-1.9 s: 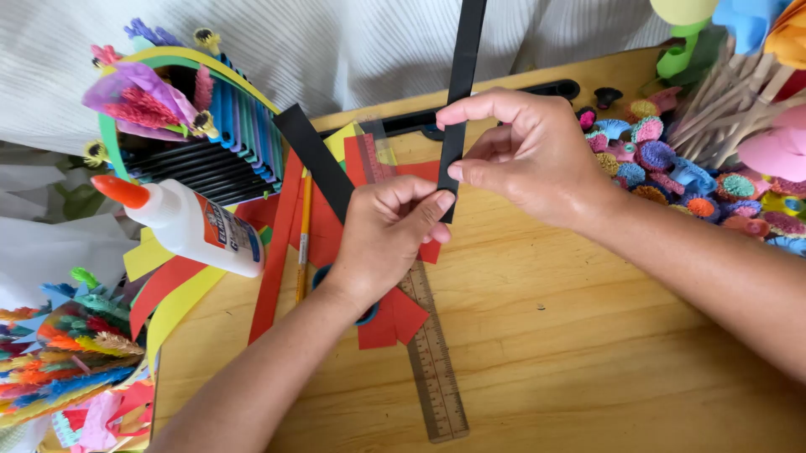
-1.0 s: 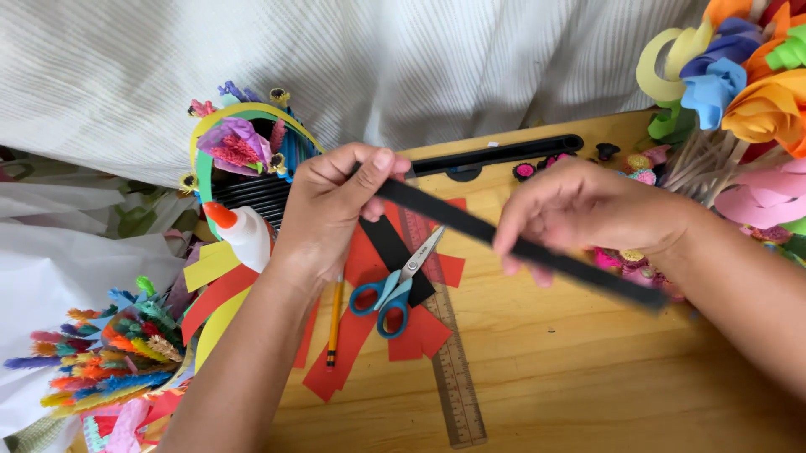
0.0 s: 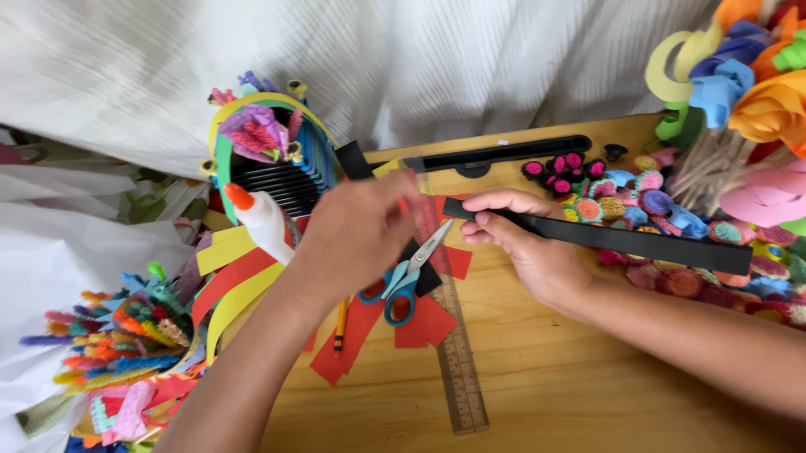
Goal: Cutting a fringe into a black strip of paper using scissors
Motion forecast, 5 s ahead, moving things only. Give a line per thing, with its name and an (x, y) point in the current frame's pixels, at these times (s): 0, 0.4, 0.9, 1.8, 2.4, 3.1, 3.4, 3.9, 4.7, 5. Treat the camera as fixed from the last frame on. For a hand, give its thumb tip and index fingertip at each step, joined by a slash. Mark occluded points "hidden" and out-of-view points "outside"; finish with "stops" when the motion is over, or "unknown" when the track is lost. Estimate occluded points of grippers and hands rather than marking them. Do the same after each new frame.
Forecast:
long black paper strip: (598, 237) (592, 246) (604, 236) (621, 249) (592, 227) (582, 215) (581, 222) (571, 224) (565, 220) (565, 219)
blue-handled scissors: (407, 273) (417, 268) (400, 227) (424, 254) (412, 244) (407, 252) stops
left hand: (419, 217)/(418, 207) (398, 304)/(388, 290) (406, 272)/(402, 229) (443, 294)/(431, 227) (427, 283)/(424, 226) (418, 306)/(417, 253) (424, 307)/(421, 233) (419, 308)/(417, 260) (420, 303)/(431, 253) (422, 296)/(431, 260)
right hand: (476, 216)/(468, 202) (474, 226)/(462, 209) (484, 210)/(473, 195) (487, 215)/(476, 197) (441, 205)/(444, 185) (435, 216)/(437, 197) (433, 227)/(437, 206) (432, 225)/(442, 206) (431, 217)/(439, 203) (431, 217)/(438, 202)

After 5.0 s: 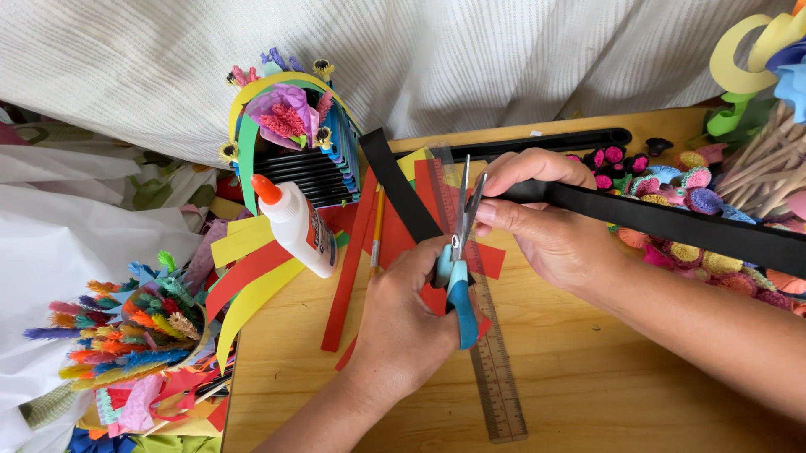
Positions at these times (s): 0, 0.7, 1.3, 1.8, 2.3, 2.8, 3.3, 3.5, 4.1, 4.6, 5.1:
left hand: (464, 297)/(473, 258) (468, 293)/(460, 287) (472, 293)/(471, 272) (470, 296)/(473, 273) (471, 294)/(474, 277) (470, 297)/(475, 270) (471, 301)/(469, 284) (470, 292)/(469, 285) (476, 290)/(465, 290) (471, 292)/(473, 275) (472, 292)/(468, 282)

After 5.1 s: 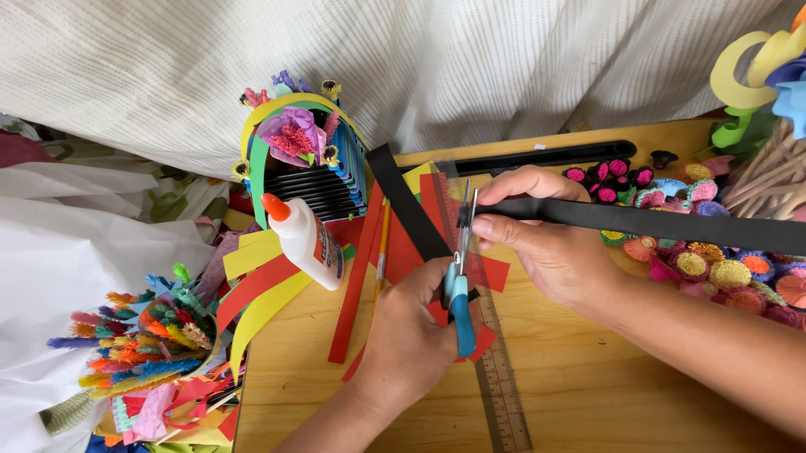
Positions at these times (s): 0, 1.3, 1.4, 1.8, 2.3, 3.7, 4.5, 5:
long black paper strip: (642, 221) (640, 229) (640, 226) (637, 228) (634, 229) stops

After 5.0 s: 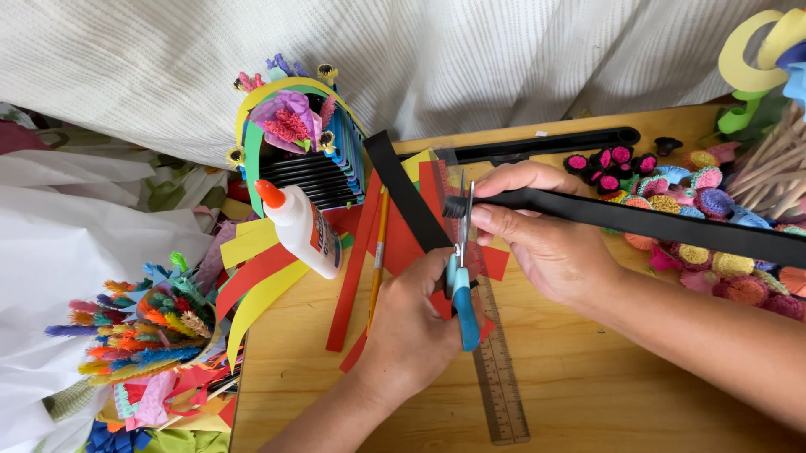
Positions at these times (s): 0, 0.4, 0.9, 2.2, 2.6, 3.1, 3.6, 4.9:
left hand: (474, 299)/(477, 283) (475, 301)/(481, 268) (475, 300)/(481, 263) (472, 297)/(473, 273) (481, 303)/(482, 287) (476, 301)/(476, 283) (479, 306)/(482, 279) (475, 312)/(473, 301)

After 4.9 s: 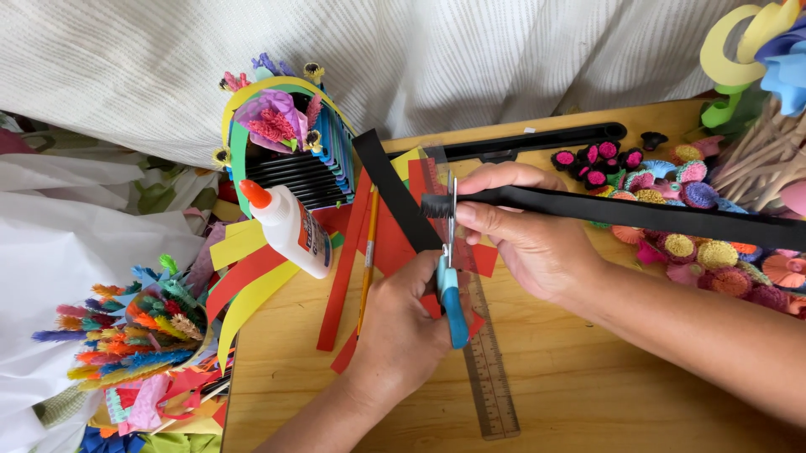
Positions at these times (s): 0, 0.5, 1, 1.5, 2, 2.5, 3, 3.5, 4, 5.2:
left hand: (464, 308)/(461, 298) (462, 300)/(459, 291) (464, 298)/(462, 283) (456, 296)/(459, 282) (460, 298)/(451, 297) (458, 299)/(460, 286) (461, 301)/(463, 282) (464, 307)/(460, 293) (463, 304)/(465, 286) (464, 295)/(462, 279)

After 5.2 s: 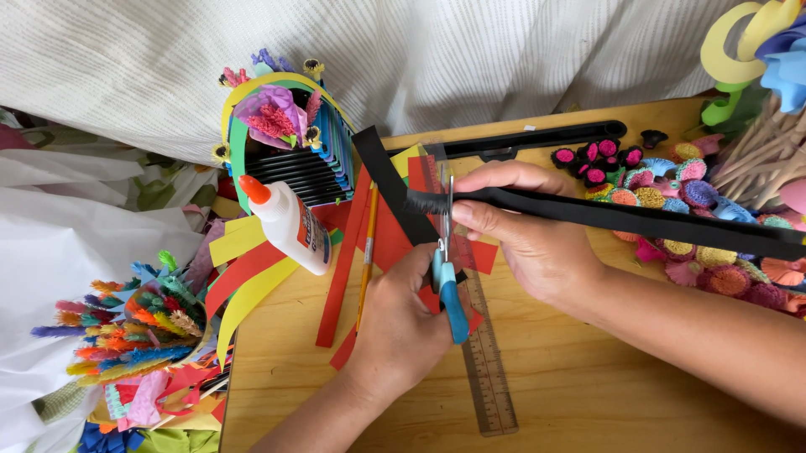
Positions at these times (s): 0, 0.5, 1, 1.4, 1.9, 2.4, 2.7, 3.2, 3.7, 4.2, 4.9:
long black paper strip: (604, 215) (607, 217) (602, 214) (605, 215) (603, 213) (599, 217) (595, 216) (591, 217) (591, 198) (590, 199) (584, 203)
left hand: (463, 292)/(461, 276) (464, 293)/(461, 275) (464, 295)/(470, 261) (464, 299)/(461, 277) (459, 293)/(457, 282) (462, 298)/(459, 279) (464, 295)/(465, 283) (463, 306)/(461, 291) (456, 296)/(453, 258) (450, 298)/(450, 278) (456, 295)/(451, 273)
right hand: (458, 211)/(462, 191) (456, 211)/(460, 192) (457, 214)/(459, 192) (459, 210)/(461, 189) (457, 209)/(460, 188) (457, 211)/(459, 189) (460, 211)/(462, 190) (460, 212)/(462, 192) (473, 201)/(477, 177) (472, 202)/(479, 180) (467, 203)/(475, 184)

